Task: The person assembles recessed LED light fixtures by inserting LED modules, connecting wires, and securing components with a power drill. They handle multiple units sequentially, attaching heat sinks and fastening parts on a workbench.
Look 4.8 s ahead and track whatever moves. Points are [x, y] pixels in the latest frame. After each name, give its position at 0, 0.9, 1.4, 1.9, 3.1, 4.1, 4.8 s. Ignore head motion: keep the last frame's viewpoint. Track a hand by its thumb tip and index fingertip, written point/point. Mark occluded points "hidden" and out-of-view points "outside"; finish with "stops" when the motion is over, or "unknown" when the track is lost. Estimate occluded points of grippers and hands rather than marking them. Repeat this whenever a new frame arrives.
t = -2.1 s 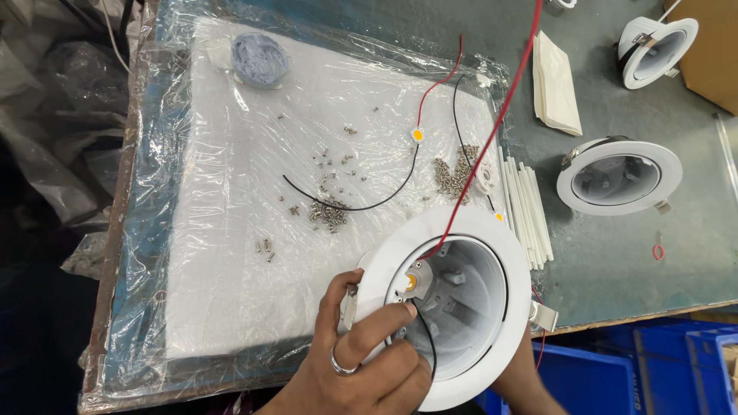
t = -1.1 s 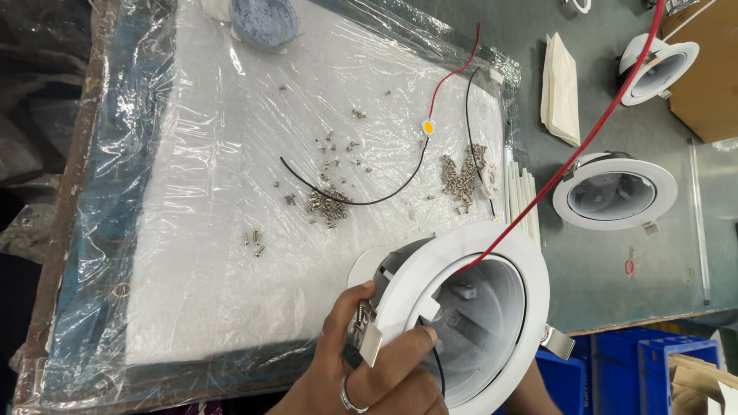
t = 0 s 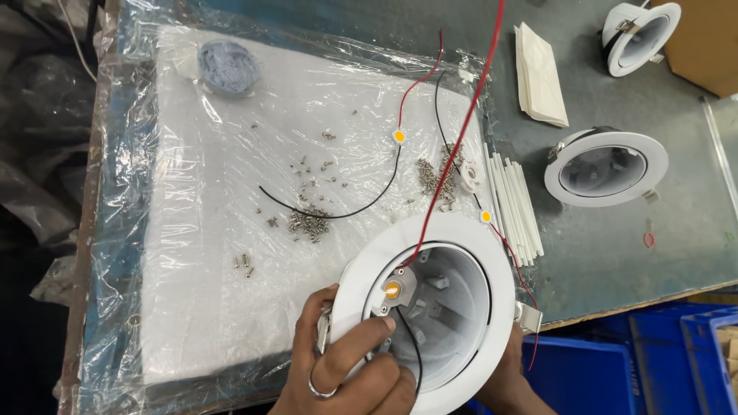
white recessed light housing: [422, 314] [413, 335] [400, 363] [427, 364] [416, 362] [415, 357] [418, 356]
LED module in round holder with red and black wires: [393, 289] [391, 315] [389, 351] [389, 339] [394, 349] [382, 336] [385, 338]
left hand: [412, 364]/[404, 380] [408, 400]/[398, 396] outside outside outside/[372, 369] outside/[373, 362] outside/[380, 359]
right hand: [444, 347]/[460, 315] [507, 391]/[496, 358] [397, 410]/[396, 376] [447, 371]/[443, 340] [532, 402]/[515, 369] [428, 354]/[396, 329] [420, 351]/[383, 333]

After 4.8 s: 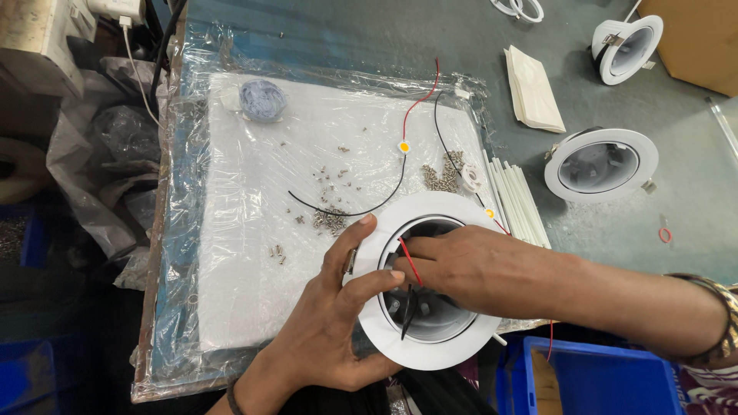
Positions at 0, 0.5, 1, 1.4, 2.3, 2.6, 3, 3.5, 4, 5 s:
white recessed light housing: [429, 280] [433, 277] [436, 278] [433, 279] [440, 285] [443, 297] [422, 298] [410, 296] stops
LED module in round holder with red and black wires: [401, 273] [407, 274] [409, 266] [408, 269] [412, 282] [416, 297] [414, 298] [402, 300] hidden hidden
white wire sleeve: [499, 339] [502, 337] [503, 340] [503, 339] [518, 346] [515, 347] [512, 348] [507, 349] [514, 359] [506, 350]
left hand: [404, 357]/[396, 274] [405, 354]/[400, 272] [406, 351]/[399, 268] [402, 352]/[394, 269] [432, 371]/[433, 274] [436, 340]/[434, 291] [432, 356]/[425, 292] [387, 315]/[393, 288] [377, 296]/[384, 273] [365, 295]/[383, 256]
right hand: [433, 289]/[401, 274] [426, 284]/[415, 274] [448, 300]/[431, 287] [434, 281]/[426, 267] [431, 288]/[426, 280] [437, 304]/[422, 283] [434, 323]/[416, 307] [418, 303]/[417, 297] [392, 296]/[394, 293] [387, 304]/[391, 294]

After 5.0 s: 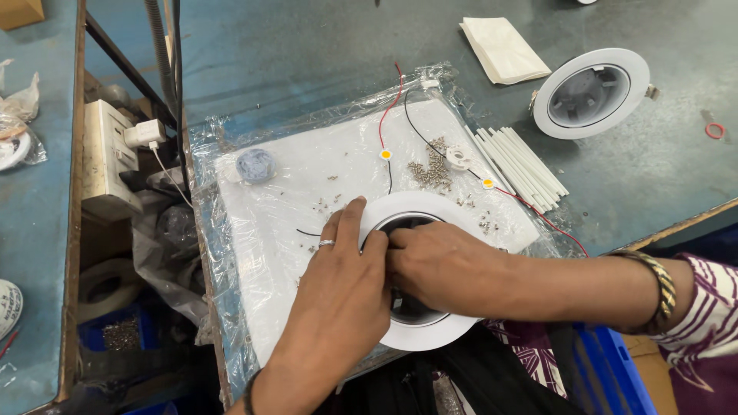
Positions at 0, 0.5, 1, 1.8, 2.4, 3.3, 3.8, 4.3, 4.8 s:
white recessed light housing: [414, 271] [415, 271] [415, 271] [414, 271] [413, 271] [396, 276] [401, 276] [426, 267] [431, 265]
LED module in round holder with red and black wires: hidden [392, 275] hidden hidden hidden hidden [406, 266] [415, 260] [411, 260]
white wire sleeve: [523, 294] [516, 291] [530, 294] hidden hidden hidden [511, 292] [547, 283] [551, 283]
left hand: [370, 281]/[373, 245] [365, 269]/[371, 230] [364, 265]/[368, 238] [368, 262]/[364, 239] [365, 264]/[362, 237] [358, 268]/[354, 247] [481, 388]/[485, 354] [519, 286]/[527, 293] [516, 279]/[527, 290]
right hand: [398, 285]/[399, 275] [403, 271]/[405, 268] [405, 277]/[409, 271] [423, 280]/[408, 273] [410, 277]/[410, 271] [408, 283]/[414, 278] [579, 274]/[572, 259] [571, 298]/[574, 294] [622, 319]/[631, 318]

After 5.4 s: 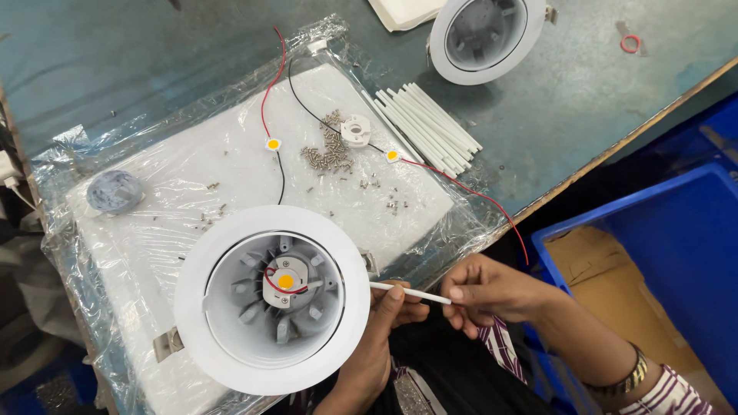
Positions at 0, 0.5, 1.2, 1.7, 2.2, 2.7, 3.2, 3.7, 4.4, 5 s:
white recessed light housing: [272, 300] [306, 283] [303, 250] stops
LED module in round holder with red and black wires: [286, 281] [304, 268] [318, 249] [318, 247] [311, 243] [307, 244] [304, 243] [313, 245] [316, 238] [314, 246]
white wire sleeve: [411, 293] [431, 279] [445, 261] [442, 264] [434, 261] [427, 259] [423, 249] [440, 256] [440, 271] [439, 272]
left hand: [395, 290]/[404, 285] [411, 277]/[422, 278] [341, 336]/[325, 281] [335, 317]/[333, 272] [380, 331]/[319, 244] [387, 325]/[303, 238] [363, 300]/[298, 228] [349, 310]/[320, 234] [323, 321]/[329, 251] [348, 325]/[338, 271]
right hand: [454, 289]/[456, 310] [487, 277]/[497, 293] [499, 257]/[508, 270] [493, 264]/[499, 277] unknown

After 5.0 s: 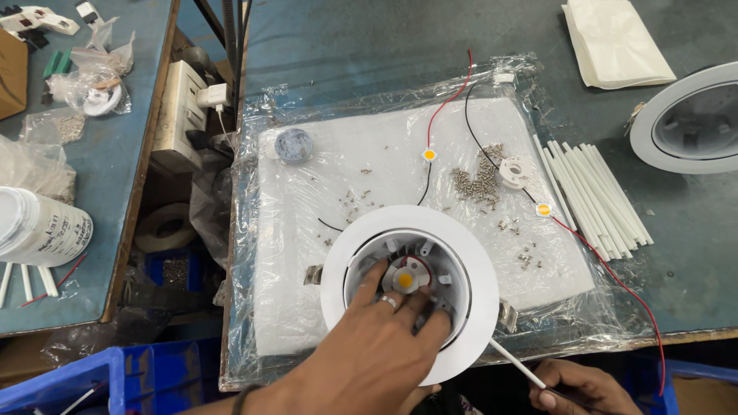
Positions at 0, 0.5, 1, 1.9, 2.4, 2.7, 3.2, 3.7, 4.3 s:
LED module in round holder with red and black wires: [406, 278] [405, 279] [403, 283] [384, 267] [384, 267] [384, 267] [384, 267] hidden hidden
white wire sleeve: [517, 363] [515, 364] [515, 362] [504, 378] stops
green electric screwdriver: outside outside outside outside outside outside outside [529, 312] [670, 234]
left hand: [414, 379]/[426, 321] [382, 368]/[408, 330] [398, 397]/[407, 334] [309, 193]/[308, 178] [442, 175]/[444, 165] [448, 175]/[438, 168] [264, 138]/[254, 144] [368, 359]/[343, 333] [396, 356]/[371, 329]
right hand: [543, 398]/[545, 402] [543, 399]/[545, 400] [541, 398]/[539, 399] [591, 278]/[582, 274] outside unknown

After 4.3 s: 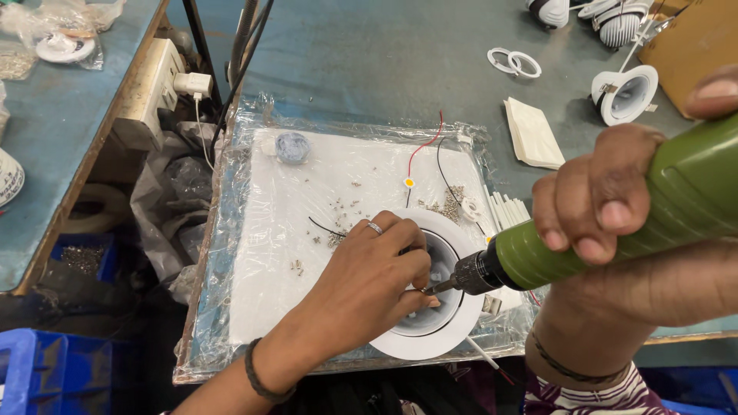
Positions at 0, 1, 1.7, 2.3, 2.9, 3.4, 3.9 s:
white recessed light housing: [422, 284] [422, 284] [422, 284] [413, 277] [402, 276] [391, 278] [395, 280]
white wire sleeve: [482, 353] [482, 353] [482, 353] [482, 353] [460, 354] [464, 347] hidden
green electric screwdriver: [623, 219] [612, 244] [610, 268] [630, 295] [633, 291] [615, 233] hidden
left hand: [432, 309]/[416, 286] [434, 292]/[429, 283] [421, 302]/[421, 305] [446, 290]/[449, 292] [392, 245]/[433, 202] [395, 247]/[427, 190] [378, 337]/[356, 267]
right hand: outside/[661, 159] outside/[639, 202] outside/[587, 225] outside/[574, 274] [698, 333]/[566, 295] [638, 265]/[563, 198] [417, 337]/[420, 301]

